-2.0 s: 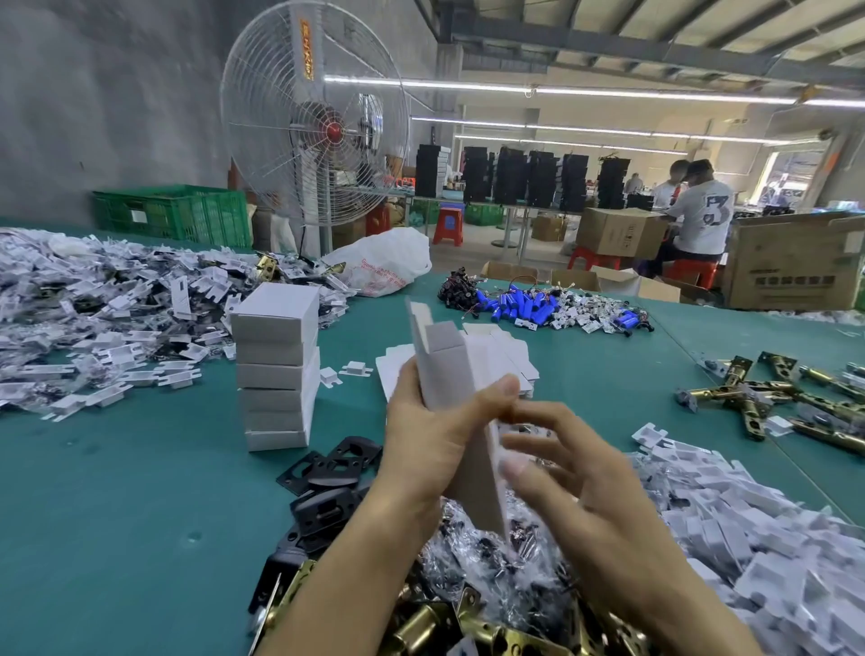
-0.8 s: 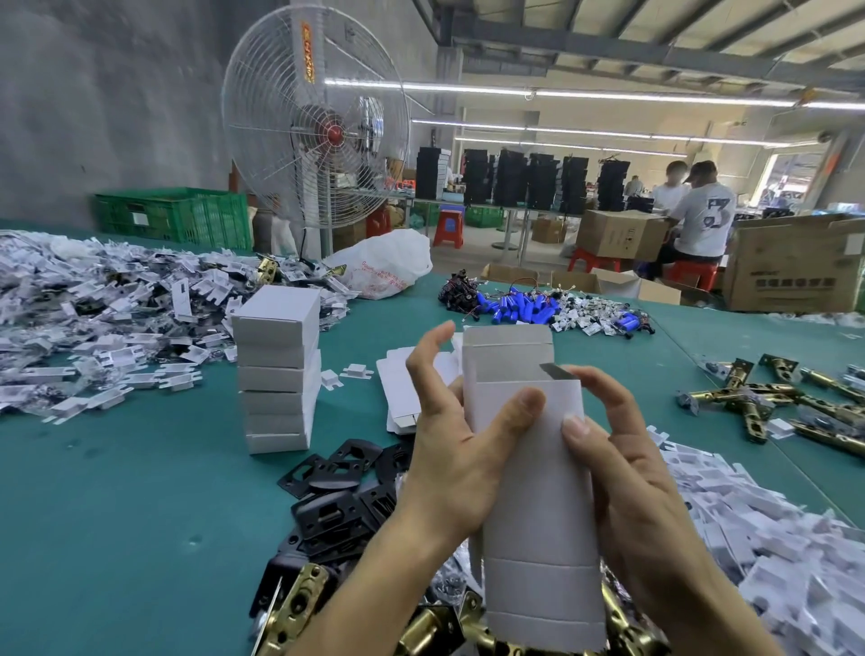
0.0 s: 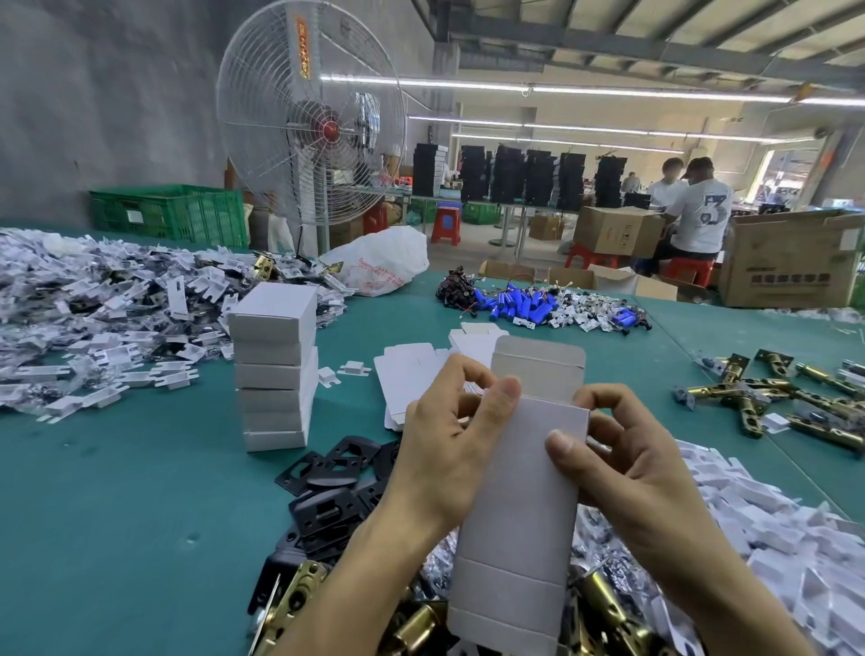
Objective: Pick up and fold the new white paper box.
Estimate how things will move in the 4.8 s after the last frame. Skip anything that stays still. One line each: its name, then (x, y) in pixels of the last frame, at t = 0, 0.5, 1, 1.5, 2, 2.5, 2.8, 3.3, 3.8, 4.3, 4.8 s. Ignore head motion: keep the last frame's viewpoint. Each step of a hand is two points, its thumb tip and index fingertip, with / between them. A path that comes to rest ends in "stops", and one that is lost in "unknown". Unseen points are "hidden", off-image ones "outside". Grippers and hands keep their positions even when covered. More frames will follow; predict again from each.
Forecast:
white paper box: (520, 490) (520, 494) (540, 497) (522, 452) (520, 440) (513, 426) (512, 422) (511, 434) (544, 393) (465, 413) (461, 403)
left hand: (522, 381)/(501, 400) (532, 386)/(502, 408) (619, 487)/(542, 369) (528, 500)/(536, 362) (566, 483)/(527, 354) (567, 472)/(505, 329) (572, 451)/(526, 347) (565, 463)/(526, 377) (565, 431)/(517, 357) (424, 328)/(506, 370) (462, 332)/(508, 367)
right hand: (549, 444)/(569, 426) (566, 440)/(577, 389) (592, 409)/(604, 391) (574, 411)/(564, 415) (560, 429)/(554, 397) (555, 433)/(527, 388) (542, 429)/(527, 380) (525, 443)/(513, 404) (585, 406)/(617, 359) (481, 492)/(482, 431) (479, 465)/(471, 400)

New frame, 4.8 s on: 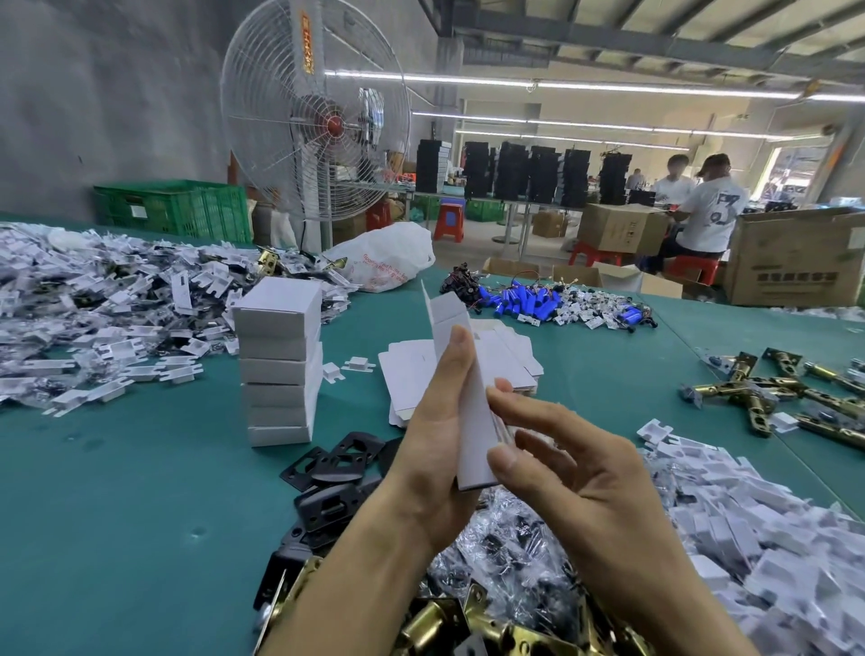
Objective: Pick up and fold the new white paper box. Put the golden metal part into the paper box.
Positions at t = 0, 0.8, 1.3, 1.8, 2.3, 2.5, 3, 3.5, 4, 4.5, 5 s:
white paper box: (470, 399) (451, 377) (436, 356) (421, 344) (433, 345) (448, 357) (459, 365) (526, 481) (539, 492) (561, 480) (574, 479)
golden metal latch: (420, 626) (420, 626) outside (425, 607) (513, 555) (496, 565) (578, 451) (690, 374) (664, 406) (646, 415) hidden
left hand: (472, 327)/(517, 363) (504, 366)/(451, 351) (508, 385)/(429, 328) (493, 371)/(413, 328) (492, 352)/(422, 319) (510, 383)/(436, 329) (511, 426)/(452, 346) (512, 539)/(568, 485) (538, 570)/(578, 471) (549, 540)/(575, 466) (550, 523)/(576, 464)
right hand: (489, 461)/(481, 395) (496, 473)/(488, 433) (415, 627)/(451, 580) (459, 529)/(468, 532) (552, 522)/(508, 473) (505, 558)/(459, 515) (562, 442)/(570, 424) (691, 369)/(763, 289) (650, 406)/(682, 331) (608, 443)/(614, 373) (620, 442)/(609, 434)

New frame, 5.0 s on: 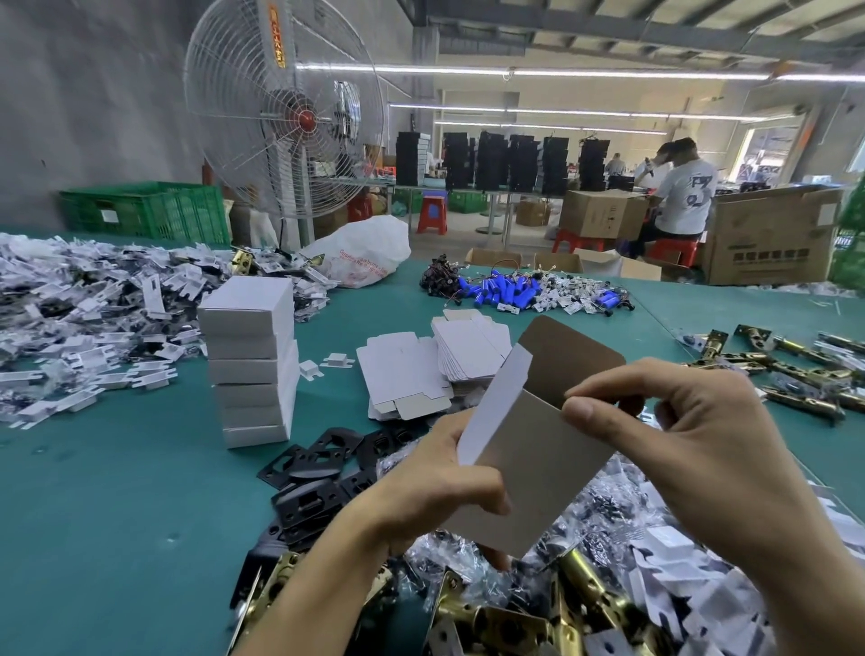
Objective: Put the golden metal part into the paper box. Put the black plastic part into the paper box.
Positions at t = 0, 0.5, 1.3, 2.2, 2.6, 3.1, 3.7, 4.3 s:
white paper box: (534, 460) (438, 378) (435, 364) (497, 396) (510, 395) (521, 410) (526, 419) (515, 410)
white plastic insert: hidden hidden hidden (614, 323) (564, 356) (554, 391) hidden hidden
left hand: (513, 504)/(541, 445) (463, 401)/(473, 355) (475, 393)/(461, 364) (517, 444)/(518, 405) (529, 431)/(519, 410) (534, 446)/(522, 423) (534, 456)/(535, 445) (527, 445)/(516, 433)
right hand: (572, 420)/(564, 413) (611, 371)/(609, 368) (691, 498)/(650, 466) (652, 321)/(683, 292) (593, 352)/(598, 312) (575, 397)/(580, 328) (562, 399)/(601, 323) (579, 381)/(604, 325)

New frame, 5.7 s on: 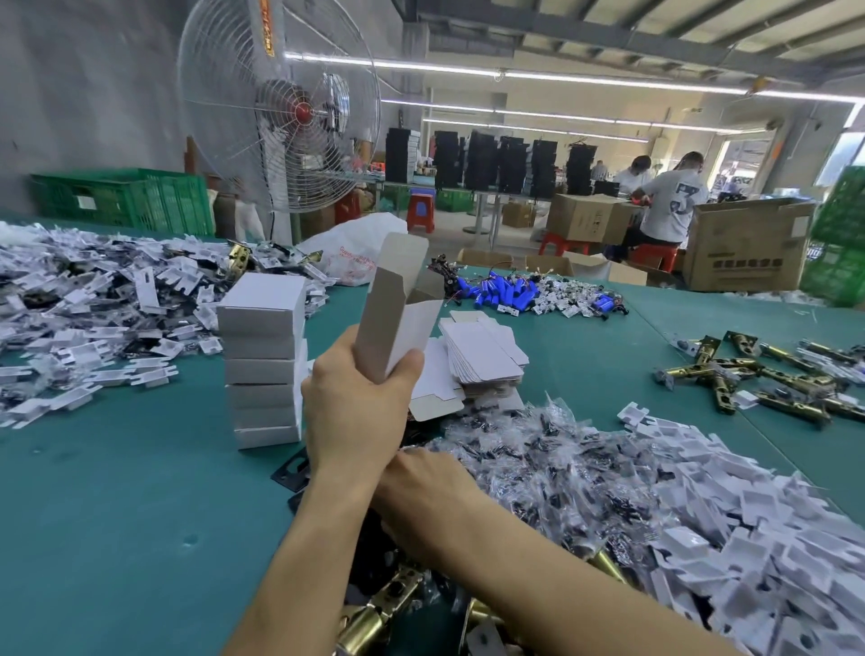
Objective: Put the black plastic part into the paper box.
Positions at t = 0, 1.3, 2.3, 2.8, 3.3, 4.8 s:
white paper box: (399, 318) (413, 324) (448, 364) (486, 408) (490, 414) (485, 409)
black plastic plate: hidden hidden (534, 396) (504, 354) hidden hidden
left hand: (414, 346)/(394, 355) (442, 355)/(422, 346) (455, 406)/(440, 378) (501, 448)/(495, 408) (510, 449)/(502, 418) (501, 441)/(495, 404)
right hand: (390, 492)/(364, 468) (445, 563)/(399, 511) (539, 388)/(531, 384) (514, 345)/(505, 338) (502, 354)/(480, 359) (516, 370)/(491, 373)

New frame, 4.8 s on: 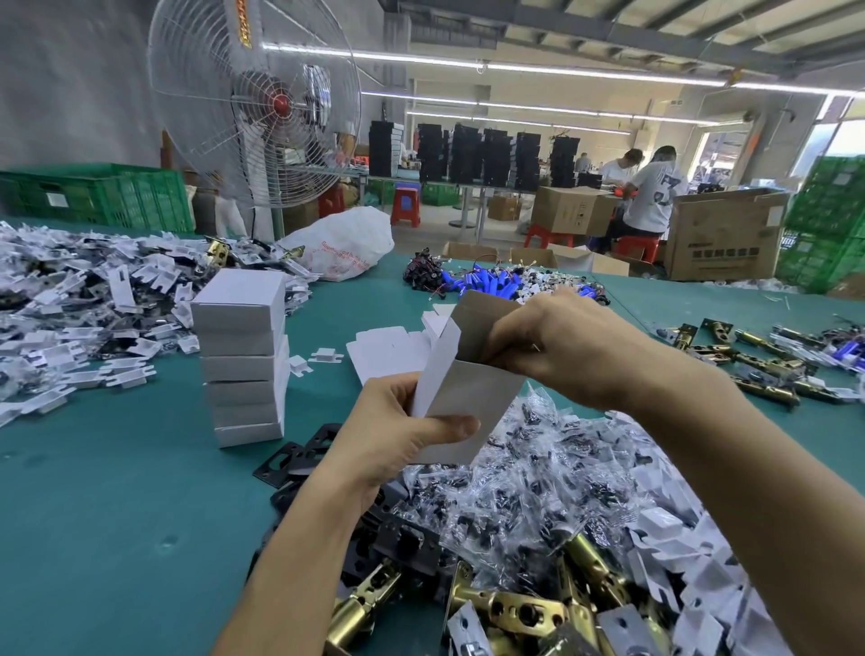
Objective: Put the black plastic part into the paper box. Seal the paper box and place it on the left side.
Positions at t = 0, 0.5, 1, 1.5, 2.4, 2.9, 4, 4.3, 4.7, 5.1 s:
white paper box: (464, 399) (473, 409) (476, 411) (425, 361) (453, 391) (464, 408) (487, 433) (495, 464) (500, 472) (498, 486)
left hand: (479, 431)/(474, 394) (481, 447)/(478, 408) (483, 449)/(484, 405) (447, 383)/(433, 360) (489, 420)/(473, 394) (498, 433)/(488, 403) (501, 439)/(506, 409) (508, 436)/(510, 414) (502, 428)/(484, 391) (515, 443)/(497, 445)
right hand: (494, 360)/(469, 364) (520, 379)/(469, 412) (513, 381)/(481, 413) (547, 411)/(535, 406) (540, 327)/(548, 289) (454, 349)/(455, 352) (526, 392)/(529, 368) (527, 443)/(505, 404) (529, 441)/(510, 398) (523, 452)/(518, 452)

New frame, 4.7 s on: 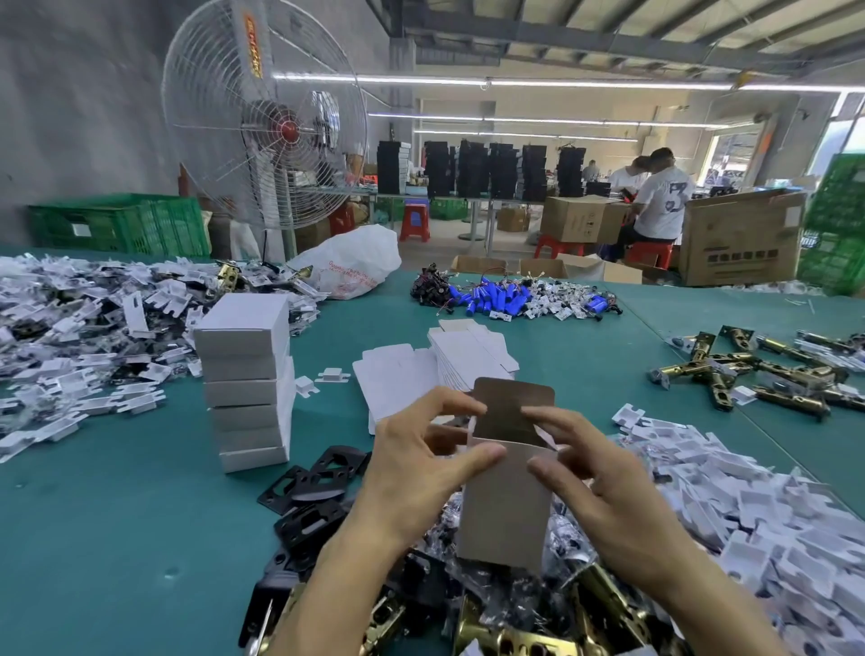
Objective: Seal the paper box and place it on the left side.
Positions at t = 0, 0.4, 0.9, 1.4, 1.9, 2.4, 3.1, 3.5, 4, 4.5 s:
white paper box: (506, 498) (504, 513) (506, 516) (504, 511) (507, 516) (508, 517) (508, 517) (510, 521) (501, 522) (501, 530)
left hand: (506, 451)/(487, 412) (520, 467)/(503, 469) (524, 462)/(513, 460) (504, 446)/(481, 417) (503, 440)/(497, 429) (497, 440)/(496, 431) (506, 445)/(495, 435) (514, 474)/(504, 442) (499, 433)/(508, 439) (504, 436)/(516, 445)
right hand: (535, 465)/(514, 419) (529, 477)/(524, 476) (539, 445)/(536, 383) (527, 461)/(518, 439) (535, 453)/(542, 444) (528, 443)/(542, 446) (530, 452)/(541, 455) (545, 459)/(548, 457) (545, 465)/(527, 437) (547, 473)/(532, 448)

